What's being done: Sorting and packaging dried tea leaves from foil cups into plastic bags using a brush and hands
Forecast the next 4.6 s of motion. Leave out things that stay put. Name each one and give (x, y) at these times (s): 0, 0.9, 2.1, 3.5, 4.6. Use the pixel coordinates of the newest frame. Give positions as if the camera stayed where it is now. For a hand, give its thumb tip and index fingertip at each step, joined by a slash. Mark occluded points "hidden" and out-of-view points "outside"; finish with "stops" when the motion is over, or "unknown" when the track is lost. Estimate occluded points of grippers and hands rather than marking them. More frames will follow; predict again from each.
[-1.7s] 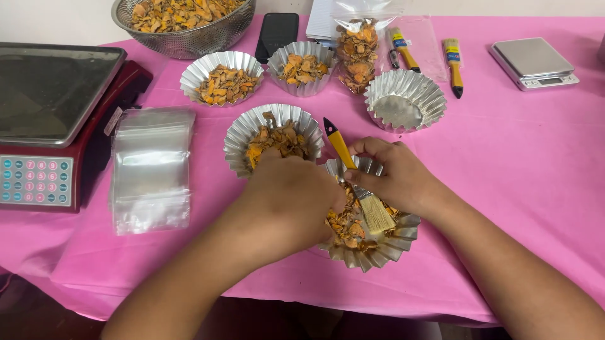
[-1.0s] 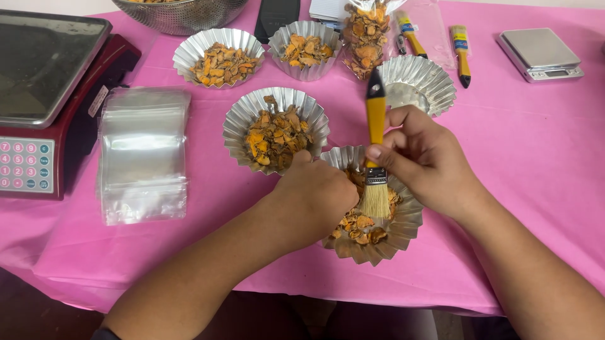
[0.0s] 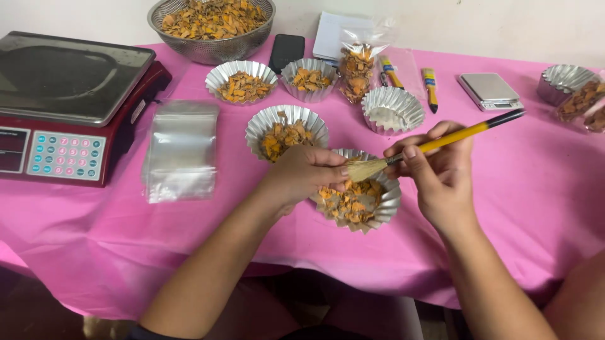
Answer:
yellow-handled brush with black tip: (430, 146) (432, 159) (442, 152) (458, 161) (434, 162)
left hand: (346, 175)/(352, 167) (353, 169)/(356, 159) (353, 165)/(357, 155) (356, 200)/(361, 185) (344, 167)/(345, 159)
right hand: (414, 149)/(436, 138) (416, 160)/(436, 152) (426, 149)/(443, 145) (433, 154)/(449, 155) (413, 159)/(425, 158)

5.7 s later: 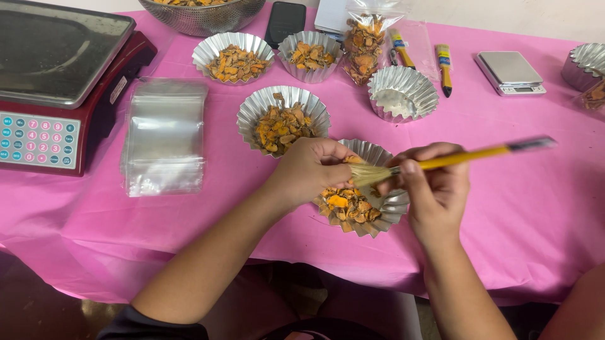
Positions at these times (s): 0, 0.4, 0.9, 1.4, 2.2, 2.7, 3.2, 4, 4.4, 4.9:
yellow-handled brush with black tip: (446, 161) (456, 159) (455, 165) (475, 167) (469, 171) (468, 160) (491, 164) (481, 164) (444, 161) (465, 167)
left hand: (354, 171)/(360, 163) (353, 172)/(359, 163) (353, 174)/(364, 164) (355, 168)/(361, 160) (351, 174)/(358, 161) (288, 124)/(290, 119) (324, 148)/(334, 131) (351, 171)/(354, 163) (363, 166)/(362, 149) (358, 167)/(362, 153)
right hand: (413, 163)/(430, 162) (416, 159)/(436, 156) (410, 168)/(431, 160) (433, 166)/(435, 163) (418, 169)/(436, 158) (417, 157)/(429, 153) (436, 155)/(452, 149) (436, 157)/(448, 149) (408, 162)/(409, 160) (421, 160)/(424, 155)

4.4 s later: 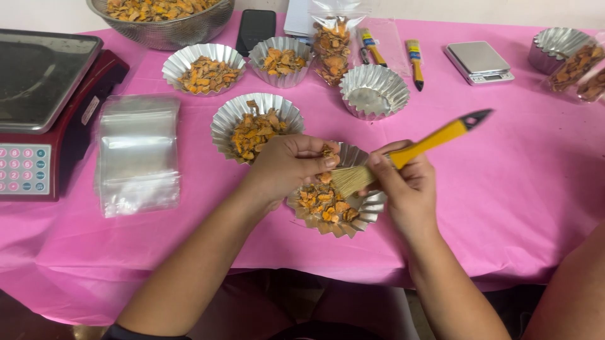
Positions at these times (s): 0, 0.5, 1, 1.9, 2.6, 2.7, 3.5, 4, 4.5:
yellow-handled brush with black tip: (411, 153) (431, 157) (416, 156) (412, 174) (434, 168) (438, 177) (429, 180) (423, 174) (441, 164)
pinch of dried orange pieces: (329, 158) (328, 162) (325, 166) (321, 163) (333, 182) (334, 183) (323, 161) (326, 170) (264, 120)
left hand: (335, 164)/(334, 148) (330, 166)/(334, 151) (331, 167)/(331, 150) (327, 167)/(333, 152) (337, 189)/(342, 175) (337, 193)/(343, 178) (328, 165)/(333, 153) (328, 173)/(333, 155) (249, 127)/(266, 108)
right hand: (378, 156)/(379, 155) (388, 153)/(392, 149) (372, 154)/(372, 150) (356, 179)/(358, 172) (378, 170)/(379, 165) (380, 177)/(381, 171) (369, 174)/(373, 170) (367, 167)/(371, 164) (396, 152)/(395, 152)

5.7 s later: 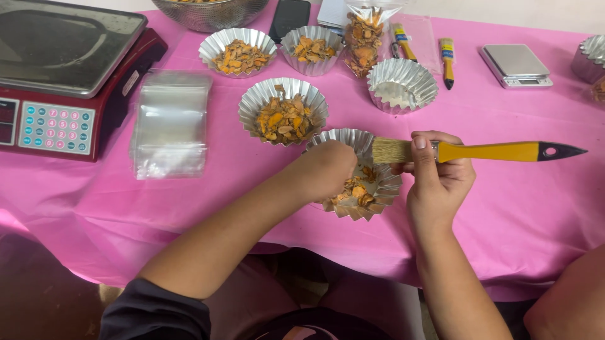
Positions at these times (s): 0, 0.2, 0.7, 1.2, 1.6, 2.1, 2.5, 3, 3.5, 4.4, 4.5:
yellow-handled brush with black tip: (475, 152) (473, 151) (449, 158) (459, 158) (434, 162) (455, 158) (458, 155) (471, 151) (474, 151) (463, 150) (450, 146)
pinch of dried orange pieces: hidden (353, 165) (347, 153) (349, 156) (345, 141) (298, 90) hidden hidden hidden hidden hidden
left hand: (334, 189)/(338, 181) (352, 175)/(353, 163) (356, 158)/(359, 148) (356, 166)/(357, 154) (351, 150)/(357, 140) (305, 101)/(302, 90) (293, 102)/(297, 91) (347, 190)/(350, 156) (361, 203)/(358, 174) (367, 162)/(367, 150) (361, 158)/(363, 146)
right hand: (419, 135)/(417, 136) (418, 136)/(415, 136) (402, 144)/(399, 140) (404, 149)/(402, 146) (371, 162)/(375, 159) (400, 147)/(398, 148) (403, 145)/(402, 146) (420, 140)/(416, 143) (420, 140)/(418, 143) (415, 139)/(410, 142) (407, 141)/(404, 146)

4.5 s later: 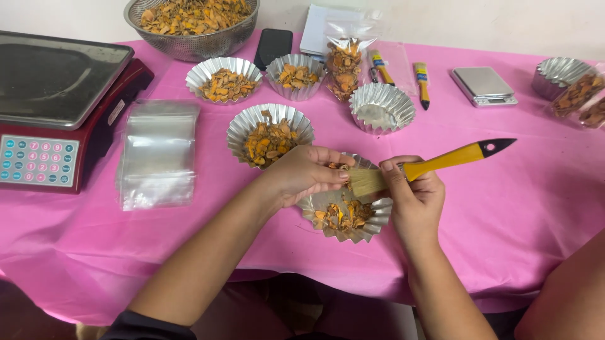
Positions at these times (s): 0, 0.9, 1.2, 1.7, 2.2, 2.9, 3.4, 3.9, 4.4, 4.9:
yellow-handled brush with black tip: (431, 164) (434, 163) (430, 162) (445, 167) (454, 177) (449, 164) (444, 165) stops
pinch of dried orange pieces: (340, 168) (334, 186) (335, 189) (340, 189) (339, 171) (280, 117) hidden hidden hidden hidden
left hand: (349, 178)/(351, 166) (351, 198)/(360, 168) (353, 202)/(363, 168) (353, 198)/(361, 166) (349, 180)/(355, 163) (289, 125)/(290, 110) (277, 114)/(276, 108) (266, 125)/(282, 108) (264, 121)/(274, 116) (265, 123)/(274, 122)
right hand: (392, 161)/(389, 165) (387, 170)/(381, 165) (380, 170)/(378, 162) (396, 170)/(391, 161) (394, 171)/(398, 165) (399, 159)/(399, 157) (391, 163)/(393, 159) stops

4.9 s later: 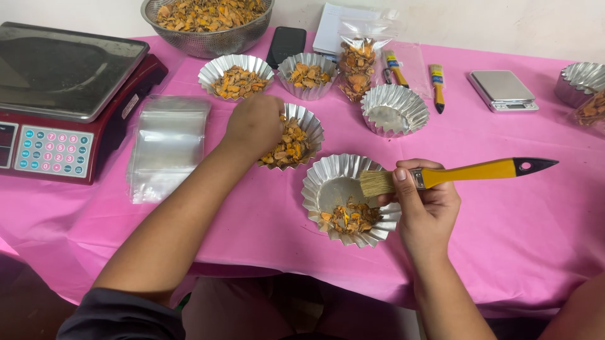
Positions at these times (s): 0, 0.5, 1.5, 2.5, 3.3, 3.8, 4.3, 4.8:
yellow-handled brush with black tip: (456, 174) (468, 177) (471, 176) (440, 177) (454, 179) (454, 179) (466, 180) (466, 178)
pinch of dried orange pieces: hidden hidden (353, 203) (347, 186) hidden hidden hidden hidden
left hand: (273, 121)/(281, 120) (340, 229)/(364, 208) (351, 210)/(361, 205) (350, 179)/(356, 167) (307, 136)/(317, 121) (281, 114)/(288, 101) (338, 224)/(338, 217) (339, 219)/(334, 216)
right hand: (398, 169)/(400, 164) (454, 170)/(419, 164) (455, 169)/(422, 165) (410, 171)/(398, 167) (422, 167)/(404, 162) (418, 167)/(402, 167) (436, 169)/(416, 172) (436, 168)/(415, 172)

